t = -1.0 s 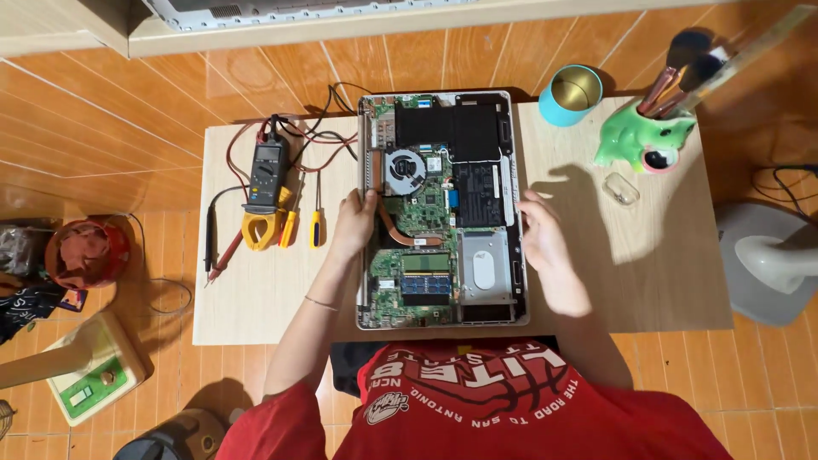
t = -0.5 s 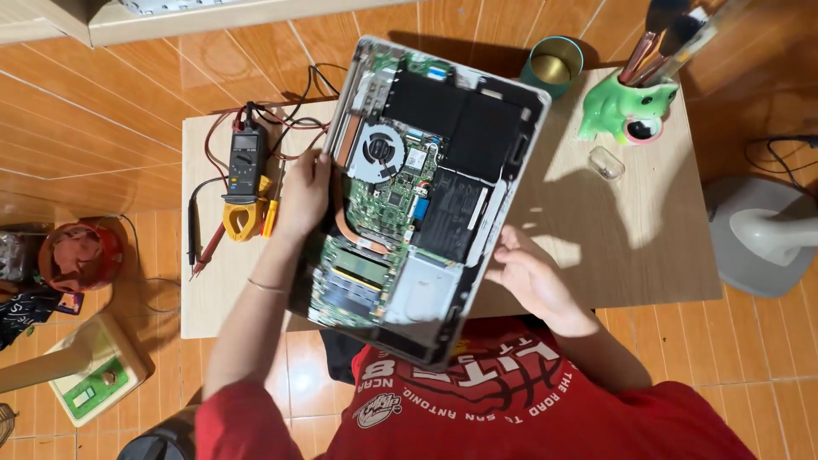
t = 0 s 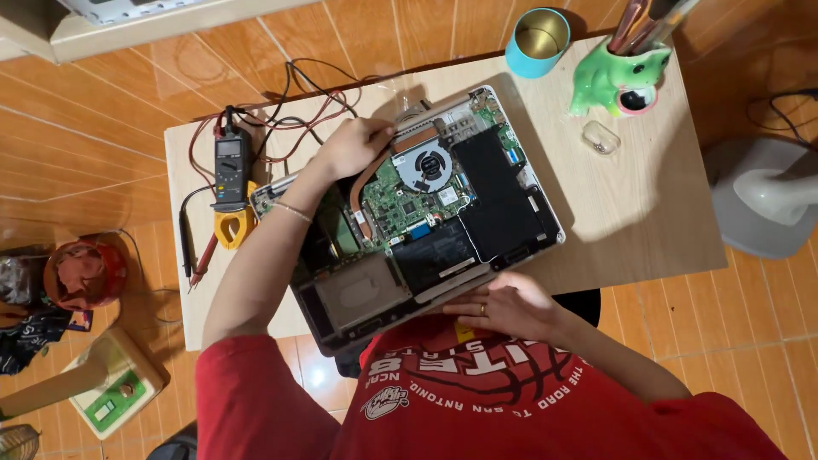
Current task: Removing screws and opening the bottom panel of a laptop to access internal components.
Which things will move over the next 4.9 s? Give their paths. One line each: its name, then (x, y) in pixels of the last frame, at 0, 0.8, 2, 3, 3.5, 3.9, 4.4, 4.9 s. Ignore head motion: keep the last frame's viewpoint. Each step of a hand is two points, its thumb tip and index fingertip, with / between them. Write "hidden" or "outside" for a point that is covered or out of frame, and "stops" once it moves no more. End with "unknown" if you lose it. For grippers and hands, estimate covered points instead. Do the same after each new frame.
open laptop with exposed motherboard: (412, 217) (440, 214) (444, 207) (433, 211) stops
yellow and blue screwdriver: (289, 217) (289, 217) (289, 217) (287, 213) (389, 273) (401, 275) (345, 254) (330, 244)
left hand: (393, 133)/(389, 140) (440, 138)/(436, 139) (438, 127)/(435, 125) (287, 227)/(275, 209) (355, 275)/(367, 266) (375, 274)/(385, 264) (345, 263)/(340, 244) (324, 252)/(317, 231)
right hand: (488, 287)/(453, 292) (502, 287)/(463, 302) (503, 278)/(467, 299) (507, 203)/(491, 180) (459, 256)/(415, 204) (486, 255)/(418, 204) (424, 228)/(402, 194) (375, 254)/(356, 217)

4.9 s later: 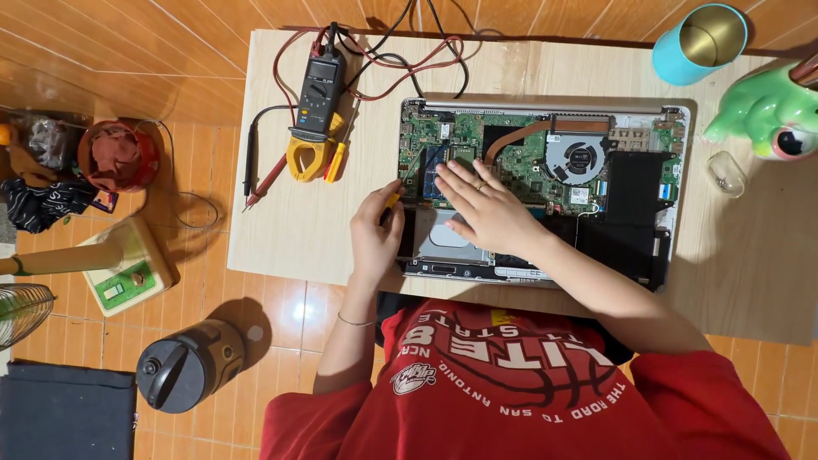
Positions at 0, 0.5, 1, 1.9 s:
yellow and blue screwdriver: (395, 197) (396, 195) (409, 176) (429, 177)
left hand: (397, 206)/(396, 181) (396, 205)/(397, 180) (395, 196)/(407, 165) (424, 214)/(421, 175)

